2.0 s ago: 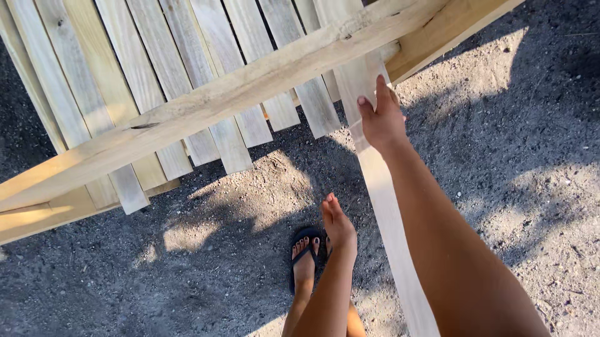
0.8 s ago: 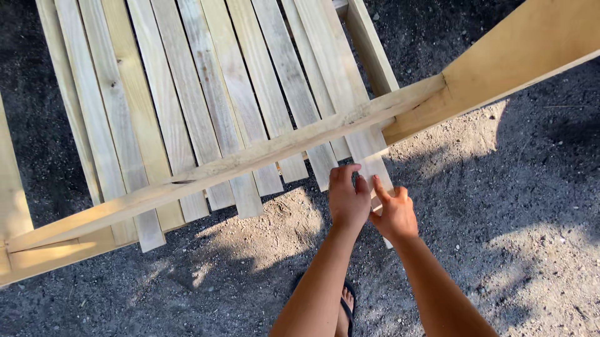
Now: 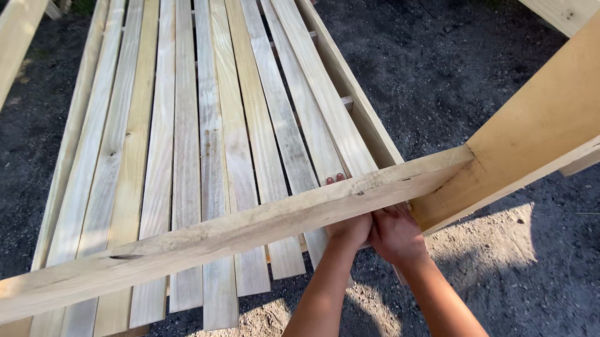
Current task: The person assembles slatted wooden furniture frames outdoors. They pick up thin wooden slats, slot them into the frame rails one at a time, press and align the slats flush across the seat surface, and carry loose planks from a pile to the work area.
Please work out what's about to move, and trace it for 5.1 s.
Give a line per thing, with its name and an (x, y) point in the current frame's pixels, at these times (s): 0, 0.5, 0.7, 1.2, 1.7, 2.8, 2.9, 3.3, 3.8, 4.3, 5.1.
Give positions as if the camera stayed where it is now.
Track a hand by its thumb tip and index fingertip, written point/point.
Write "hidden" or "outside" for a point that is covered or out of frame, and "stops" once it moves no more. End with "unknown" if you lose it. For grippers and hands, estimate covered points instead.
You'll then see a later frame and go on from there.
cream wooden slat with a saw mark: (319, 84) (307, 49) (306, 49) (311, 54) (288, 65) (272, 68) (271, 68) (281, 75) (291, 76) (300, 59) (301, 56)
whitish wooden slat with smudges: (300, 94) (295, 62) (295, 65) (293, 63) hidden (297, 71) (297, 73) (305, 68) (311, 67) hidden hidden
grey weathered wooden slat: (274, 94) (274, 94) (274, 94) (274, 94) (274, 94) (274, 94) (274, 94) (274, 94) (274, 94) (258, 112) (259, 95)
left hand: (363, 195)/(347, 179) (350, 179)/(342, 168) (344, 178)/(335, 167) (335, 177)/(329, 163) (299, 191)/(295, 182) (332, 197)/(324, 178) (328, 186)/(325, 177) (334, 181)/(329, 173) (317, 173)/(305, 156) (336, 175)/(320, 144) (269, 155)/(271, 136)
right hand: (369, 220)/(368, 199) (354, 180)/(362, 168) (344, 181)/(351, 168) (344, 171)/(346, 159) (323, 176)/(331, 151) (332, 186)/(337, 172) (332, 183)/(336, 168) (340, 179)/(348, 167) (313, 198)/(324, 176) (334, 176)/(345, 156) (295, 186)/(301, 170)

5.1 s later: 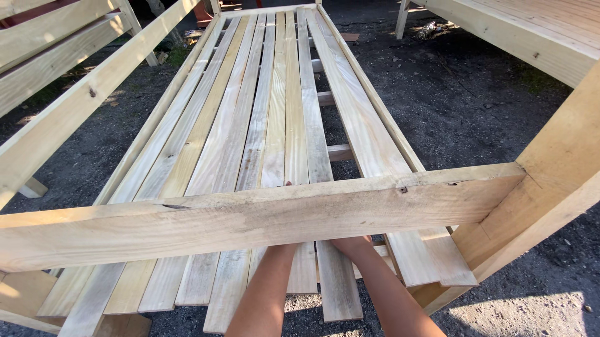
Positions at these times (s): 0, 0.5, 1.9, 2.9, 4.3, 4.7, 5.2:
cream wooden slat with a saw mark: (348, 98) (348, 98) (348, 98) (348, 98) (348, 98) (344, 110) (341, 102)
grey weathered wooden slat: (310, 105) (310, 105) (313, 123) (313, 150) (305, 134) (304, 122) (309, 118)
left hand: (304, 181)/(308, 166) (292, 171)/(301, 169) (341, 191)/(337, 177) (311, 279)/(339, 292) (327, 264)/(340, 267) (319, 258)/(328, 261) (316, 285)/(308, 290)
right hand: (322, 225)/(330, 211) (327, 214)/(336, 201) (348, 192)/(344, 184) (307, 238)/(325, 223) (316, 210)/(320, 195) (352, 222)/(361, 206) (366, 230)/(378, 207)

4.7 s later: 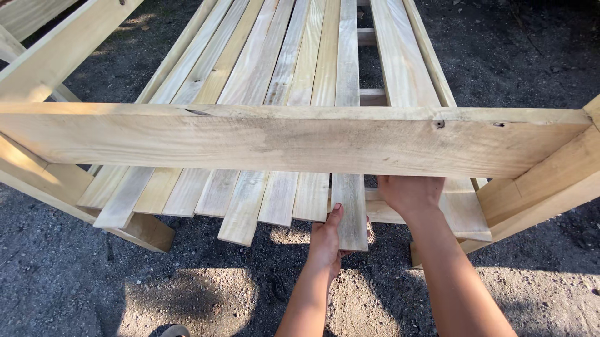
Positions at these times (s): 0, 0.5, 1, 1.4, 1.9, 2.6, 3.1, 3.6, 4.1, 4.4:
cream wooden slat with a saw mark: (394, 47) (389, 38) (378, 34) (362, 32) (349, 37) (336, 29) stops
grey weathered wooden slat: (348, 51) (353, 43) (327, 79) stops
left hand: (339, 203)/(347, 208) (332, 226)/(324, 230) (366, 195)/(379, 207) (369, 201)/(378, 208) (329, 196)/(323, 178) (345, 207)/(338, 202) outside (599, 56)/outside (494, 185)/(474, 199) unknown
right hand: (378, 173)/(391, 159) (391, 184)/(408, 163) (362, 190)/(384, 183) (363, 193)/(382, 180) (340, 188)/(362, 170) (375, 221)/(371, 208) outside outside outside/(584, 129) unknown

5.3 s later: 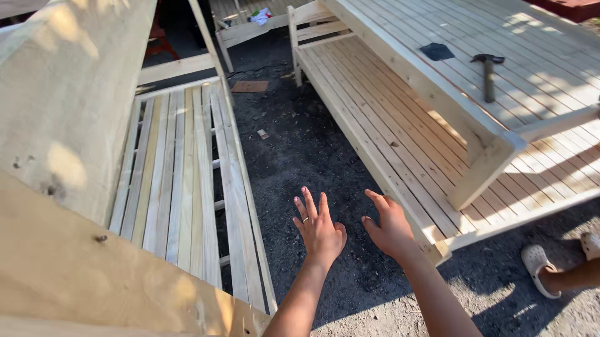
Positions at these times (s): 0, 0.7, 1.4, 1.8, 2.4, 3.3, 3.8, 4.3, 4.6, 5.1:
cream wooden slat with a saw mark: (201, 168) (201, 168) (201, 168) (201, 168) (182, 174) (173, 173) (172, 173) (178, 182) (188, 175) (199, 179)
grey weathered wooden slat: (220, 191) (220, 191) (220, 191) (220, 191) (220, 191) (190, 171) (188, 156) (188, 145) stops
left hand: (335, 227)/(321, 193) (290, 127)/(271, 114) (226, 145)/(207, 145) (202, 170)/(191, 170) (183, 179)/(171, 186) (184, 166)/(172, 171) (184, 166)/(171, 170) (181, 170)/(170, 177) (190, 167)/(185, 172) (194, 177)/(182, 184)
right hand: (363, 219)/(367, 190) (298, 124)/(289, 102) (241, 108)/(229, 96) (219, 141)/(209, 137) (190, 160)/(175, 157) (188, 154)/(175, 153) (186, 154)/(171, 152) (185, 153)/(176, 153) (197, 148)/(192, 149) (197, 151)/(185, 148)

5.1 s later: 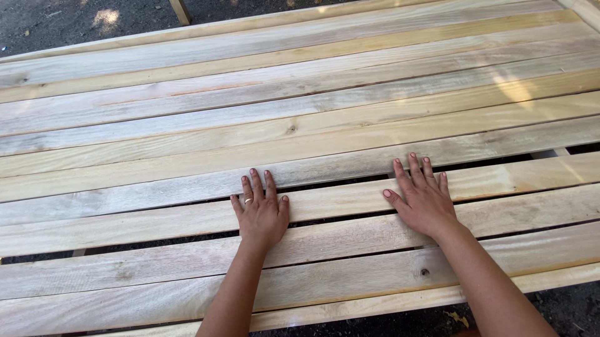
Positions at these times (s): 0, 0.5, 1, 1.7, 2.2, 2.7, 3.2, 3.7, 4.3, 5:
cream wooden slat with a saw mark: (277, 208) (216, 208) (255, 208) (287, 212) (283, 214) (288, 211) (460, 191) stops
pinkish wooden slat with a dark knot: (305, 284) (305, 284) (305, 284) (305, 284) (305, 284) (305, 284) (305, 284) (459, 291) (481, 303) (499, 314)
whitish wooden slat with smudges: (295, 245) (295, 245) (295, 245) (295, 245) (298, 243) (304, 241) (427, 254) (427, 254) (427, 254) (444, 260)
left hand: (283, 196)/(265, 171) (287, 189)/(269, 165) (284, 195)/(267, 172) (284, 197)/(269, 175) (294, 200)/(275, 176) (314, 210)/(306, 193) (399, 205)/(394, 172) (550, 250)/(552, 220) (515, 264)/(527, 243) (511, 273)/(520, 250)
right hand: (385, 192)/(395, 160) (330, 182)/(328, 150) (315, 190)/(313, 164) (333, 225)/(333, 188) (336, 222)/(334, 186) (360, 206)/(358, 196) (483, 199)/(507, 171) (578, 247)/outside outside outside

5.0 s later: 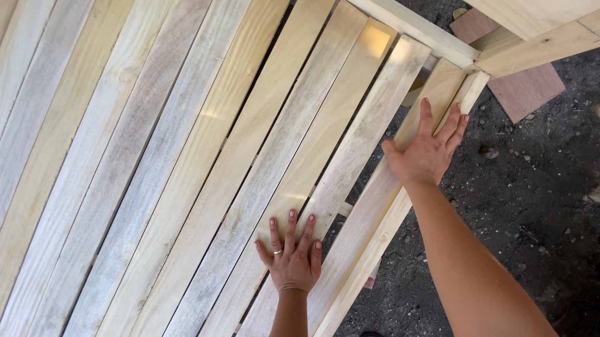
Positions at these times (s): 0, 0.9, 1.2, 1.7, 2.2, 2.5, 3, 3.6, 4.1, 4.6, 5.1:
pinkish wooden slat with a dark knot: (328, 276) (292, 315) (287, 312) (284, 311) (284, 310) (281, 311) (280, 314) (266, 320) stops
whitish wooden slat with smudges: (277, 286) (249, 296) (249, 296) (249, 296) (249, 296) (249, 296) (249, 296) (242, 299) (244, 302) (231, 306) (222, 302)
left hand: (318, 237)/(313, 211) (407, 167)/(363, 140) (402, 180)/(356, 146) (409, 128)/(372, 106) (410, 132)/(378, 109) (421, 138)/(376, 107) (420, 129)/(378, 102) (330, 149)/(297, 142) (342, 151)/(303, 145) (311, 192)/(285, 178) (284, 249)/(246, 248)
right hand: (386, 144)/(426, 98) (380, 134)/(388, 98) (403, 128)/(382, 106) (402, 118)/(384, 88) (403, 120)/(385, 94) (397, 108)/(389, 93) (412, 103)/(389, 81) (355, 126)/(334, 98) (356, 128)/(336, 98) (352, 120)/(335, 91) (327, 129)/(315, 108)

